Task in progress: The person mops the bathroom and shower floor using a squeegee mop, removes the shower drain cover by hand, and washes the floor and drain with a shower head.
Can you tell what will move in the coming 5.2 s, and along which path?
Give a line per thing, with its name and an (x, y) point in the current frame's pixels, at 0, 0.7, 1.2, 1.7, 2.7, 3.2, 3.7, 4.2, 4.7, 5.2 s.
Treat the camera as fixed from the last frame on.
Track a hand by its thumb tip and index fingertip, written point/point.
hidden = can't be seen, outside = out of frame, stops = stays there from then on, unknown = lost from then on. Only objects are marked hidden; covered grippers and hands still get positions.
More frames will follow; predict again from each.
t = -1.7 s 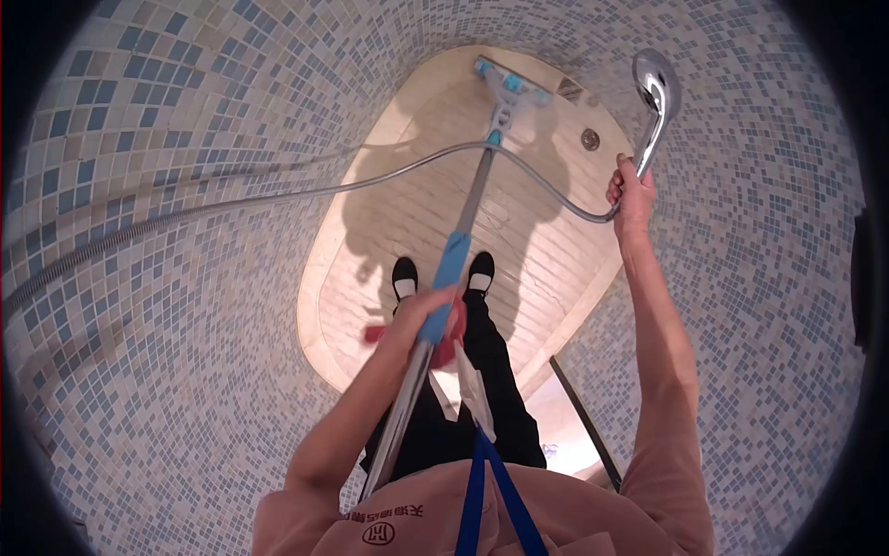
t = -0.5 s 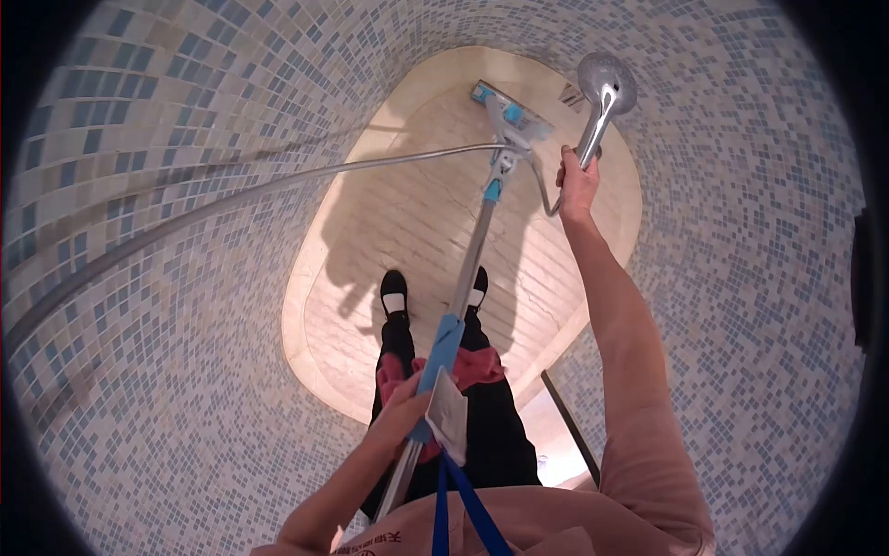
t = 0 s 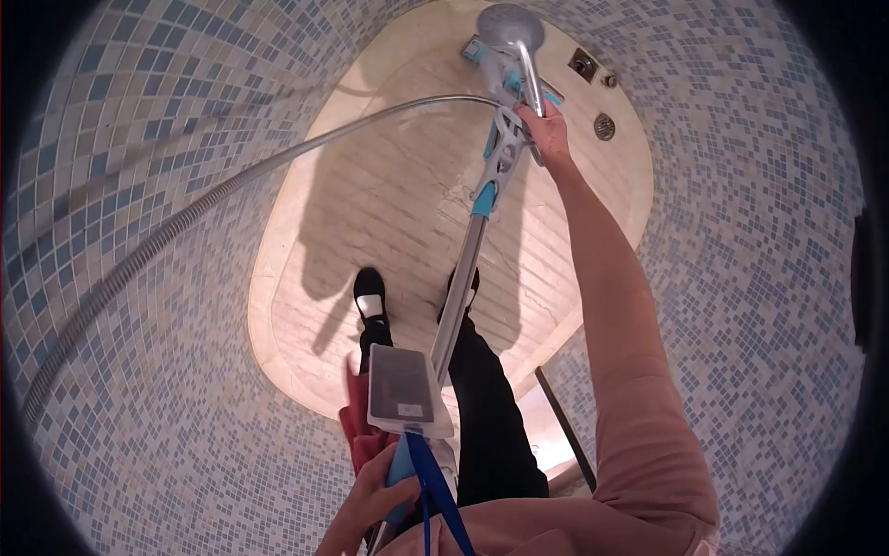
blue and silver squeegee mop: (460, 292) (617, 295) (635, 374) (482, 480) (392, 460) (444, 495) (517, 533) (600, 508) (643, 419) (671, 436)
chrome handheld shower head: (517, 42) (725, 37) (746, 39) (728, 102) (333, 264) (465, 290) (672, 411) (620, 449) (640, 437) (635, 416)
red rubber gloves: (363, 421) (505, 368) (486, 493) outside (313, 525) outside outside outside (614, 423) (634, 512)
left hand: (423, 478)/(422, 457) (596, 387)/(594, 375) (583, 528)/(572, 488) outside (365, 550)/(361, 523) outside outside outside (611, 472)/(604, 450) (631, 534)/(623, 495)
right hand: (517, 105)/(520, 103) (691, 127)/(694, 128) (714, 106)/(719, 114) (690, 202)/(686, 187) (467, 301)/(455, 275) (549, 355)/(561, 340) (620, 410)/(615, 414) (612, 419)/(610, 419) (631, 402)/(629, 400) (623, 390)/(619, 389)

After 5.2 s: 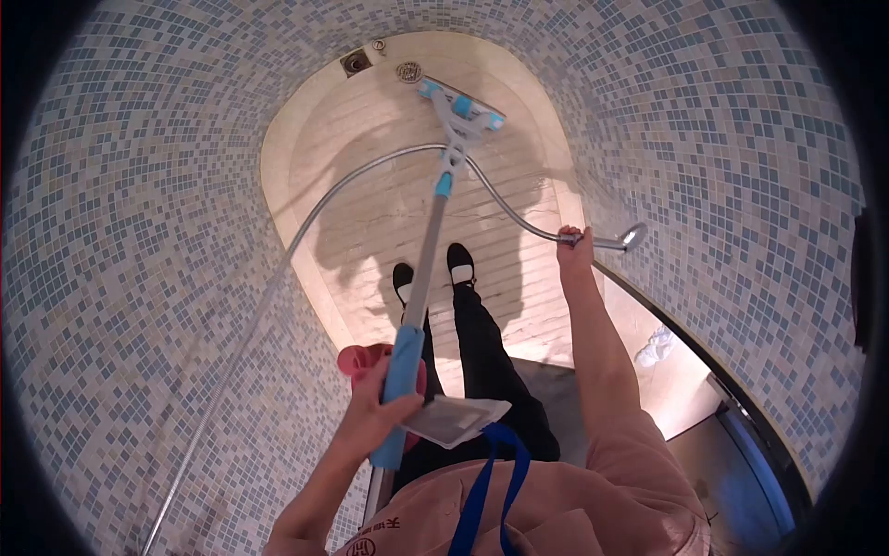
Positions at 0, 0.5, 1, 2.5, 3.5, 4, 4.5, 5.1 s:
blue and silver squeegee mop: (421, 285) (447, 298) (413, 307) (303, 337) (267, 352) (281, 351) (251, 354) (322, 320)
chrome handheld shower head: (629, 239) (635, 200) (632, 187) (554, 98) (521, 241) (426, 137) (324, 88) (350, 69)
red rubber gloves: (367, 368) (397, 326) (374, 347) (336, 417) (289, 409) (310, 420) (277, 406) (309, 385)
left hand: (422, 394)/(411, 358) (439, 376)/(436, 357) (413, 377)/(414, 356) (318, 407)/(329, 390) (277, 404)/(287, 393) (297, 404)/(303, 394) (271, 415)/(265, 382) (348, 400)/(322, 366)
right hand: (590, 227)/(580, 231) (581, 206)/(576, 212) (573, 188)/(566, 195) (506, 121)/(502, 133) (484, 244)/(480, 253) (391, 192)/(400, 198) (321, 165)/(336, 166) (352, 143)/(369, 144)

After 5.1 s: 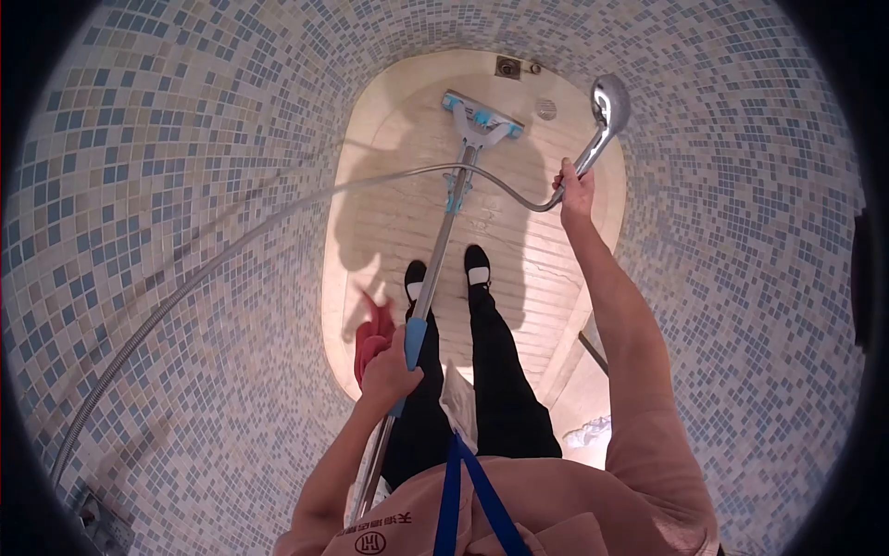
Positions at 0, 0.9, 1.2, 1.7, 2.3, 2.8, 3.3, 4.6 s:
blue and silver squeegee mop: (429, 278) (452, 258) (478, 229) (481, 226) (481, 188) (484, 212) (486, 240) (456, 284)
chrome handheld shower head: (608, 111) (595, 50) (599, 20) (648, 41) (626, 11) (672, 80) (623, 62) (702, 33)
red rubber gloves: (372, 336) (394, 348) (469, 402) (416, 361) (430, 363) (440, 372) (432, 378) (459, 366)
left hand: (415, 369)/(398, 323) (434, 398)/(422, 349) (458, 436)/(462, 391) (467, 433)/(470, 390) (456, 468)/(475, 427) (468, 450)/(480, 414) (476, 441)/(483, 415) (500, 385)/(511, 369)
right hand: (564, 157)/(571, 166) (566, 103)/(571, 108) (573, 67)/(573, 67) (595, 58)/(599, 65) (582, 38)/(583, 41) (600, 68)/(600, 75) (579, 68)/(571, 73) (623, 98)/(610, 96)

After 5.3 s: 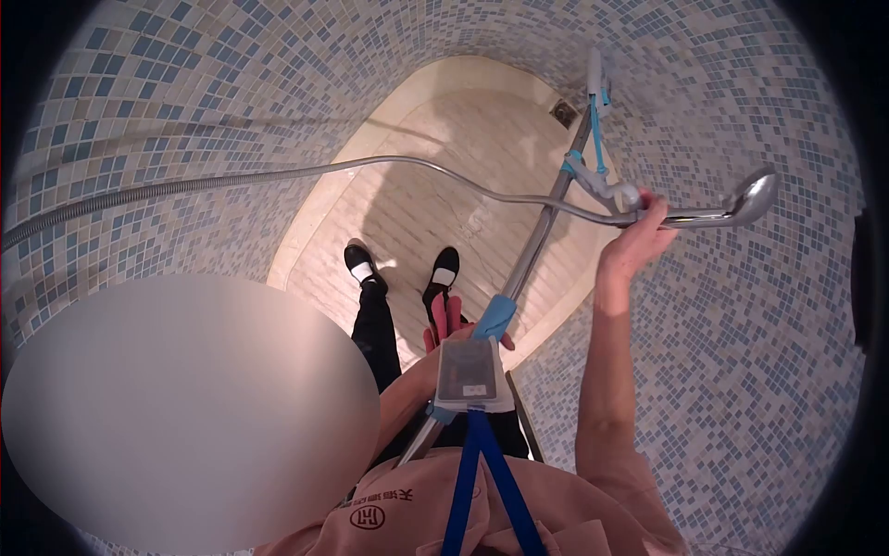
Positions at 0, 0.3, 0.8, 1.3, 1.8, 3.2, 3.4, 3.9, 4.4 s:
blue and silver squeegee mop: (531, 253) (525, 264) (345, 361) (278, 426) (236, 434) (393, 201) stops
chrome handheld shower head: (746, 203) (720, 133) (513, 105) (270, 322) (275, 256) (682, 248) (676, 380) (554, 460) (625, 395)
red rubber gloves: (446, 324) (428, 360) (258, 406) (240, 470) (181, 445) (427, 347) (430, 292) (471, 340) (606, 362)
left hand: (491, 355)/(503, 347) (460, 424)/(469, 397) (318, 487)/(308, 458) (269, 508)/(261, 495) (213, 487)/(202, 467) (407, 338)/(425, 323) (434, 333)/(442, 325) (492, 325)/(500, 320) (623, 335)/(622, 328)
right hand: (665, 197)/(658, 196) (671, 150)/(667, 151) (519, 188)/(530, 184) (323, 296)/(317, 291) (327, 243)/(318, 234) (629, 277)/(627, 285) (647, 359)/(640, 364) (559, 431)/(554, 422) (613, 369)/(606, 367)

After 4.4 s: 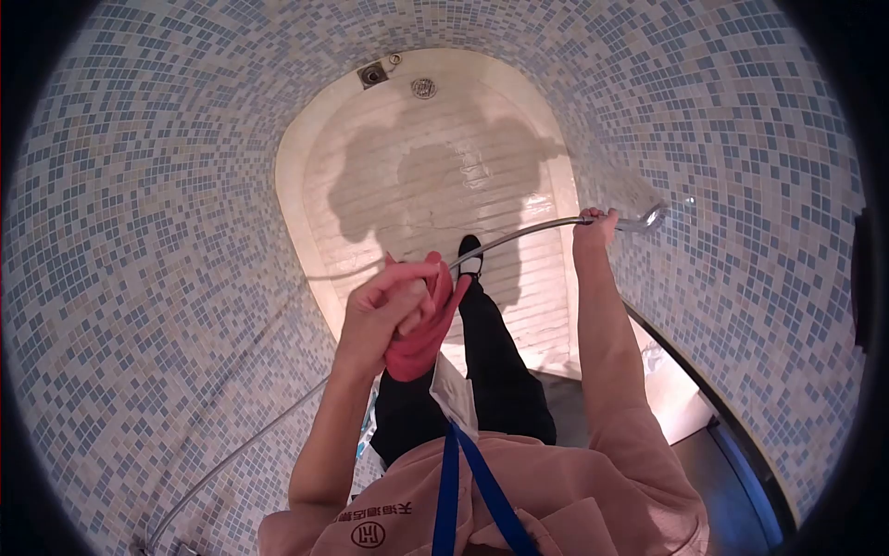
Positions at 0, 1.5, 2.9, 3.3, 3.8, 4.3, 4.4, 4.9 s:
chrome handheld shower head: (650, 218) (346, 55) (366, 168) (355, 148) (368, 163) (360, 197) (362, 194) (360, 177)
red rubber gloves: (421, 322) (296, 163) (380, 136) (370, 129) (373, 138) stops
small metal drain plug: (394, 60) (394, 60) (370, 77) (343, 77) (344, 82) (349, 82) (345, 85) (342, 84)
left hand: (408, 286)/(418, 268) (313, 159)/(318, 162) (392, 147)/(387, 143) (383, 139)/(385, 138) (393, 157)/(388, 150) (386, 175)/(389, 176) (385, 174)/(389, 176) (390, 158)/(388, 157)
right hand: (611, 209)/(603, 213) (342, 119)/(354, 118) (380, 79)/(379, 76) (358, 67)/(360, 67) (363, 75)/(364, 72) (373, 81)/(374, 77) (369, 82)/(372, 80) (376, 74)/(374, 72)

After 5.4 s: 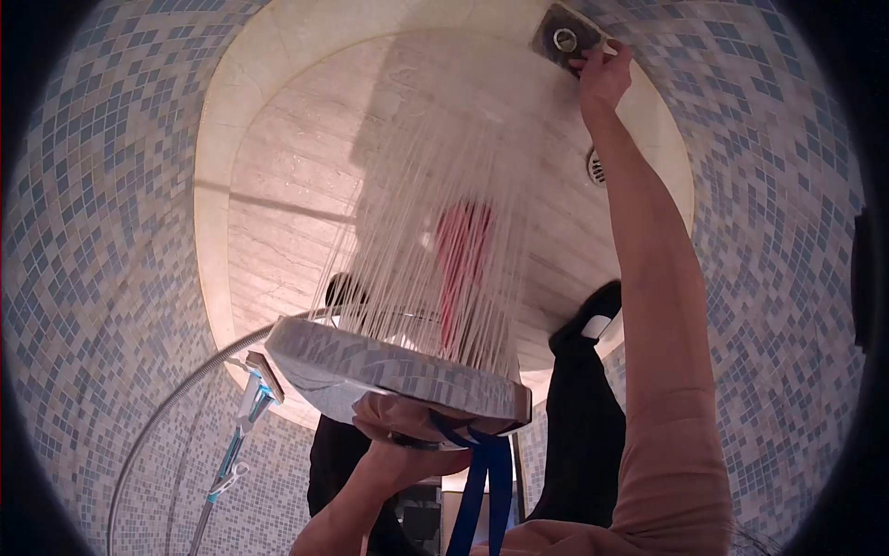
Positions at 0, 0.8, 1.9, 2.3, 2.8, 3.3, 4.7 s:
chrome handheld shower head: (399, 382) (427, 324) (452, 307) (452, 310) (457, 296) (446, 297) (468, 308)
red rubber gloves: (463, 260) (467, 246) (465, 228) (468, 231) (476, 437) (472, 435) (480, 442)
round slotted drain cover: (599, 165) (599, 165) hidden hidden (524, 90) hidden (521, 159)
perforated metal drain strainer: hidden (565, 38) (564, 46) (564, 44) (552, 60) (551, 74) (544, 64)
left hand: (465, 450)/(456, 410) (486, 403)/(483, 389) (506, 391)/(504, 379) (509, 394)/(506, 381) (511, 387)/(511, 379) (509, 386)/(506, 373) (507, 395)/(511, 369)
right hand: (590, 46)/(587, 45) (557, 67)/(560, 62) (548, 68)/(563, 34) (570, 57)/(578, 37) (546, 114)/(539, 80) (548, 85)/(562, 57) (542, 64)/(555, 52)

